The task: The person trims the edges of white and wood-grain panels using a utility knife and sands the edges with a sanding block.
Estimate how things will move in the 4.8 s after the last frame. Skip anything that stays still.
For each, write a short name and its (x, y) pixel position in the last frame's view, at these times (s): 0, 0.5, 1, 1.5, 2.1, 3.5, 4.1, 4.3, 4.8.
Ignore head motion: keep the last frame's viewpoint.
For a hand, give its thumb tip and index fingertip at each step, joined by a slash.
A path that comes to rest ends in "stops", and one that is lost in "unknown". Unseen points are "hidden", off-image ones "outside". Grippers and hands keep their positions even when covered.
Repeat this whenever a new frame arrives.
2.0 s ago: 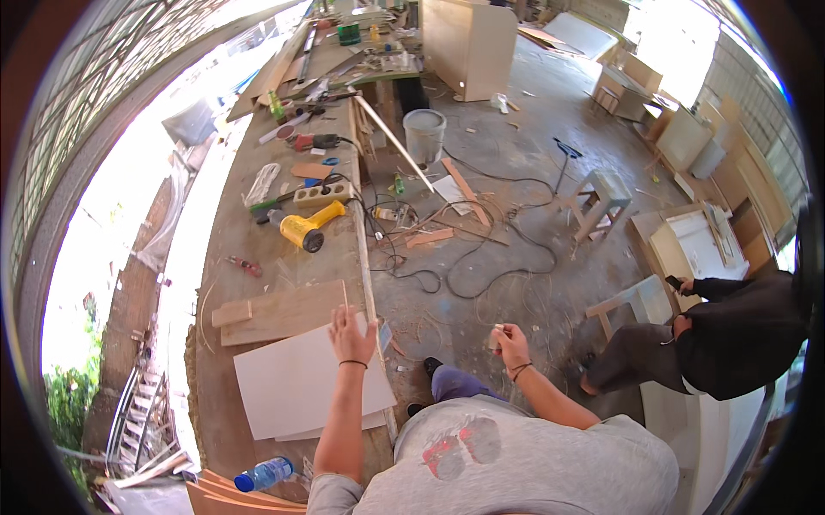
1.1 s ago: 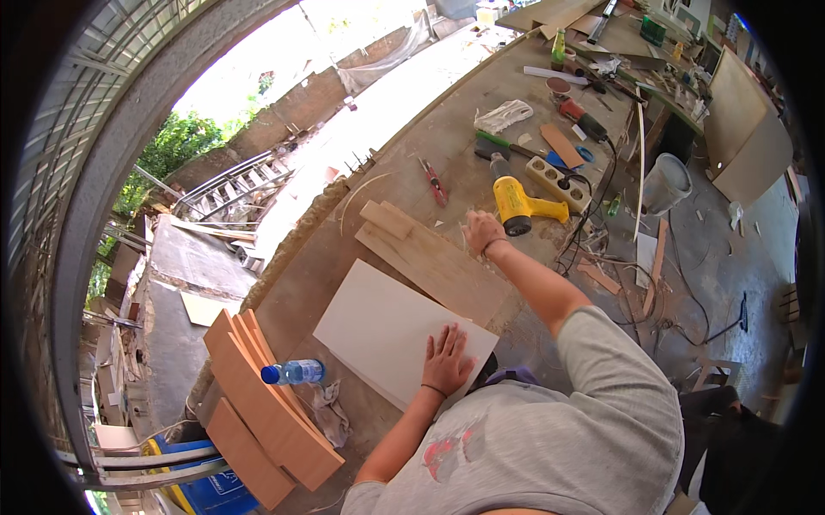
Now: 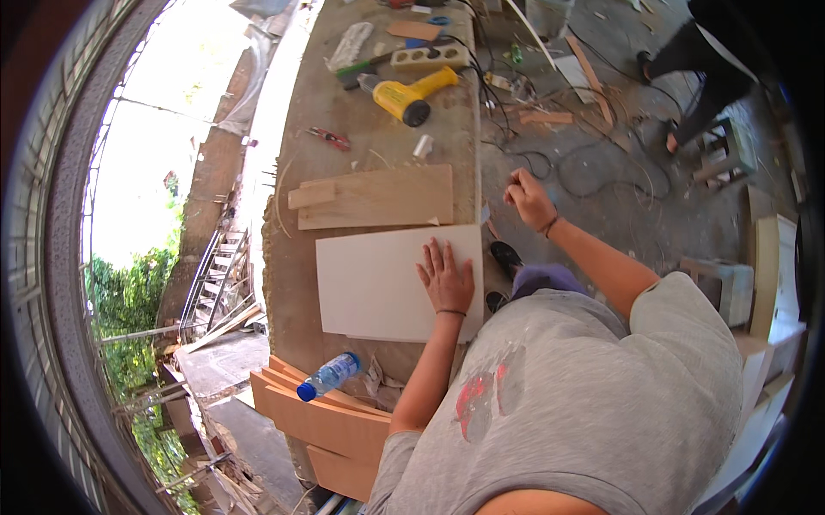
utility knife blade: (508, 180) (473, 301) (474, 296) (478, 273) (483, 191) (476, 263) (478, 201) (472, 255) (477, 198)
left hand: (468, 261)/(445, 242) (431, 258)/(416, 239) stops
right hand: (507, 187)/(503, 183) (486, 301)/(485, 297) (491, 294)/(486, 292) (493, 271)/(485, 268) (502, 215)/(493, 207) (487, 258)/(484, 257) (491, 211)/(486, 210) (488, 253)/(485, 251) (493, 213)/(490, 212)

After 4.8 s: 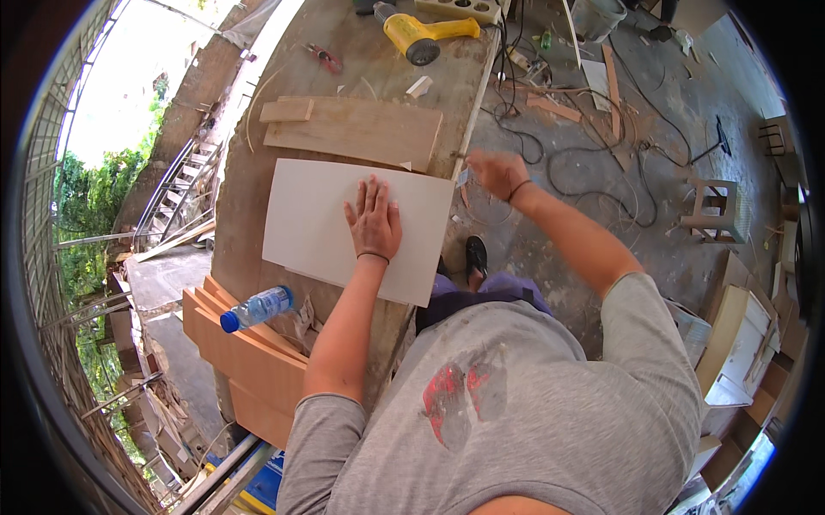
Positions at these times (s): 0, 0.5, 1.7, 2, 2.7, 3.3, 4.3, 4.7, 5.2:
utility knife blade: (460, 157) (462, 147) (537, 227) (523, 229) (451, 219) (436, 249) (463, 171) (447, 240) (430, 286)
right hand: (473, 177)/(470, 175) (470, 166)/(471, 168) (534, 236)/(535, 231) (526, 228)/(519, 222) (460, 230)/(449, 221) (449, 261)/(437, 250) (476, 194)/(463, 185) (459, 254)/(442, 240) (445, 299)/(425, 289)

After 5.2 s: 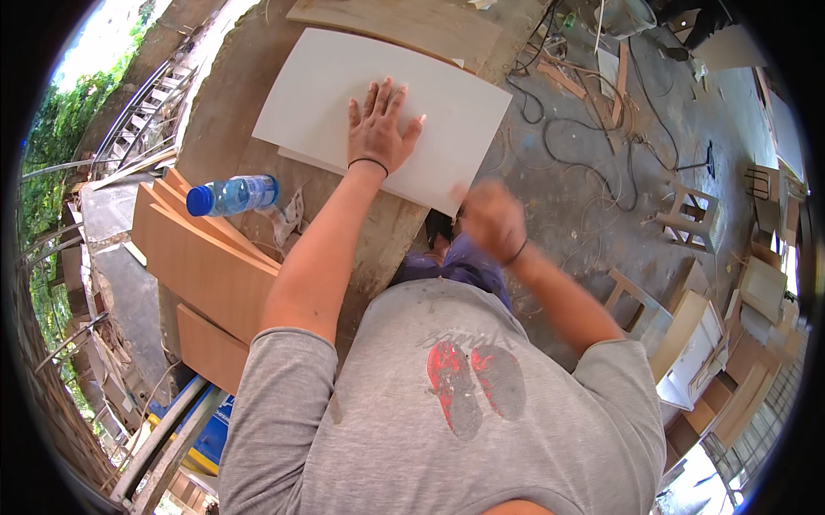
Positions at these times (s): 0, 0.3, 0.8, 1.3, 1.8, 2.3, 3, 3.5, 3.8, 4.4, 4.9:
white rectangular panel: hidden hidden hidden (383, 116) (384, 118) (396, 104) (426, 114) (411, 131) (414, 133) (421, 133) (422, 133)
utility knife blade: (456, 192) (435, 215) (514, 100) (473, 180) (487, 193) (471, 184) (535, 136) (504, 81) (534, 120) (498, 164) (517, 102)
right hand: (470, 210)/(451, 193) (459, 233)/(438, 221) (517, 109)/(513, 93) (485, 196)/(475, 181) (480, 203)/(485, 188) (465, 182)/(464, 174) (530, 151)/(527, 141) (501, 90)/(503, 78) (534, 111)/(533, 108) (504, 176)/(508, 169) (529, 115)/(524, 111)

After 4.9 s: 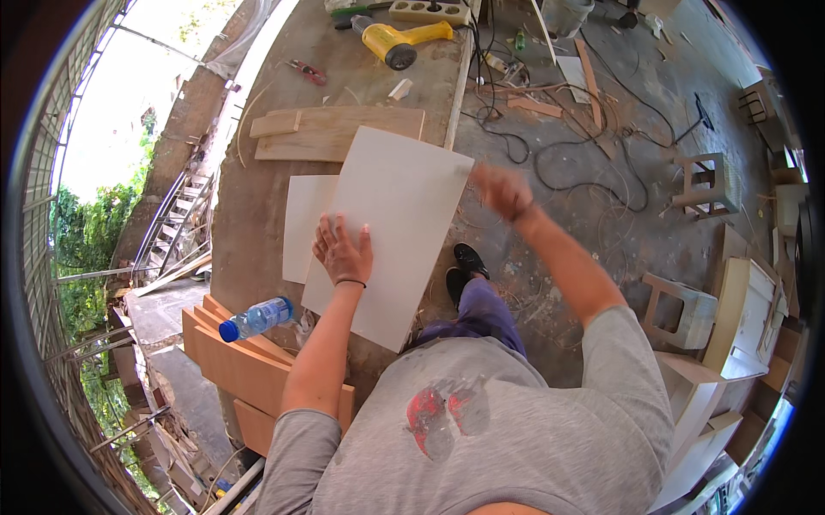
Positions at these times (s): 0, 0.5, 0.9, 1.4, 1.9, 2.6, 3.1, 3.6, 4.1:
utility knife blade: (465, 171) (475, 162) (453, 197) (473, 156) (461, 173) (458, 174) (445, 222) (445, 225) (457, 168)
right hand: (480, 180)/(475, 177) (486, 171)/(479, 164) (472, 202)/(463, 196) (486, 166)/(483, 163) (477, 187)/(468, 183) (475, 180)/(474, 180) (466, 224)/(461, 222) (459, 230)/(454, 226) (473, 177)/(466, 173)

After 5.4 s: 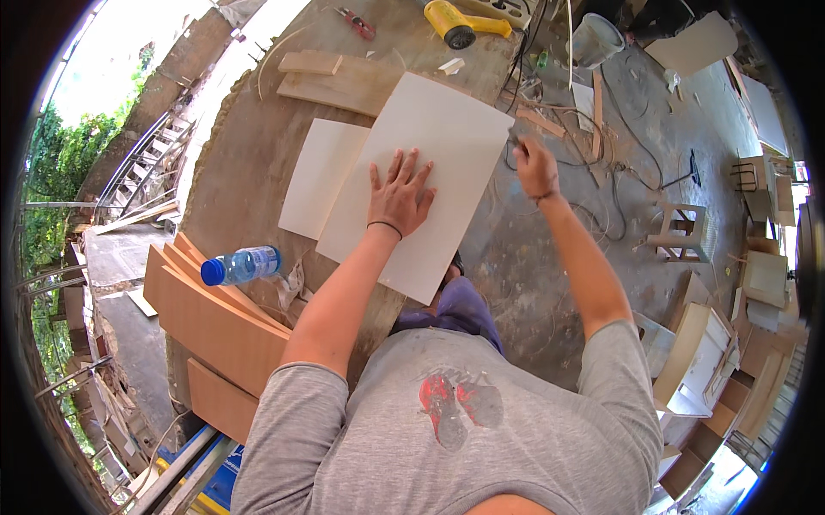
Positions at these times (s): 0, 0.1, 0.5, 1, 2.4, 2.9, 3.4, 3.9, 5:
utility knife blade: (513, 139) (509, 123) (422, 306) (506, 121) (495, 137) (483, 168) (456, 226) (427, 283) (477, 184)
right hand: (517, 152)/(516, 142) (517, 140)/(513, 128) (444, 317)/(425, 306) (514, 136)/(504, 122) (507, 151)/(492, 141) (495, 182)/(479, 167) (432, 347)/(414, 342) (441, 290)/(428, 280) (487, 199)/(474, 188)

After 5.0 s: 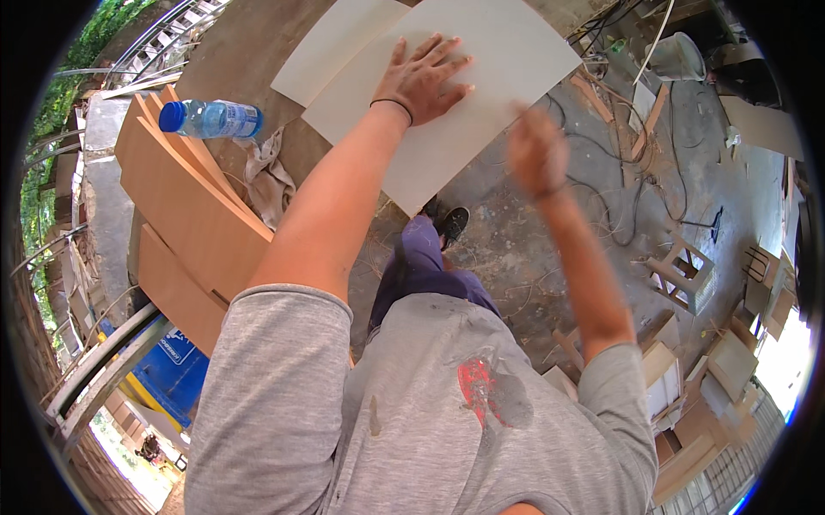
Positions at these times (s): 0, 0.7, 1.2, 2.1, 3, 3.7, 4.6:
utility knife blade: (514, 107) (483, 127) (570, 69) (585, 64) (484, 136) (397, 211) (397, 218)
right hand: (519, 128)/(510, 110) (495, 148)/(482, 130) (575, 86)/(568, 68) (585, 71)/(587, 59) (491, 166)/(480, 140) (413, 239)/(398, 216) (410, 247)/(401, 223)

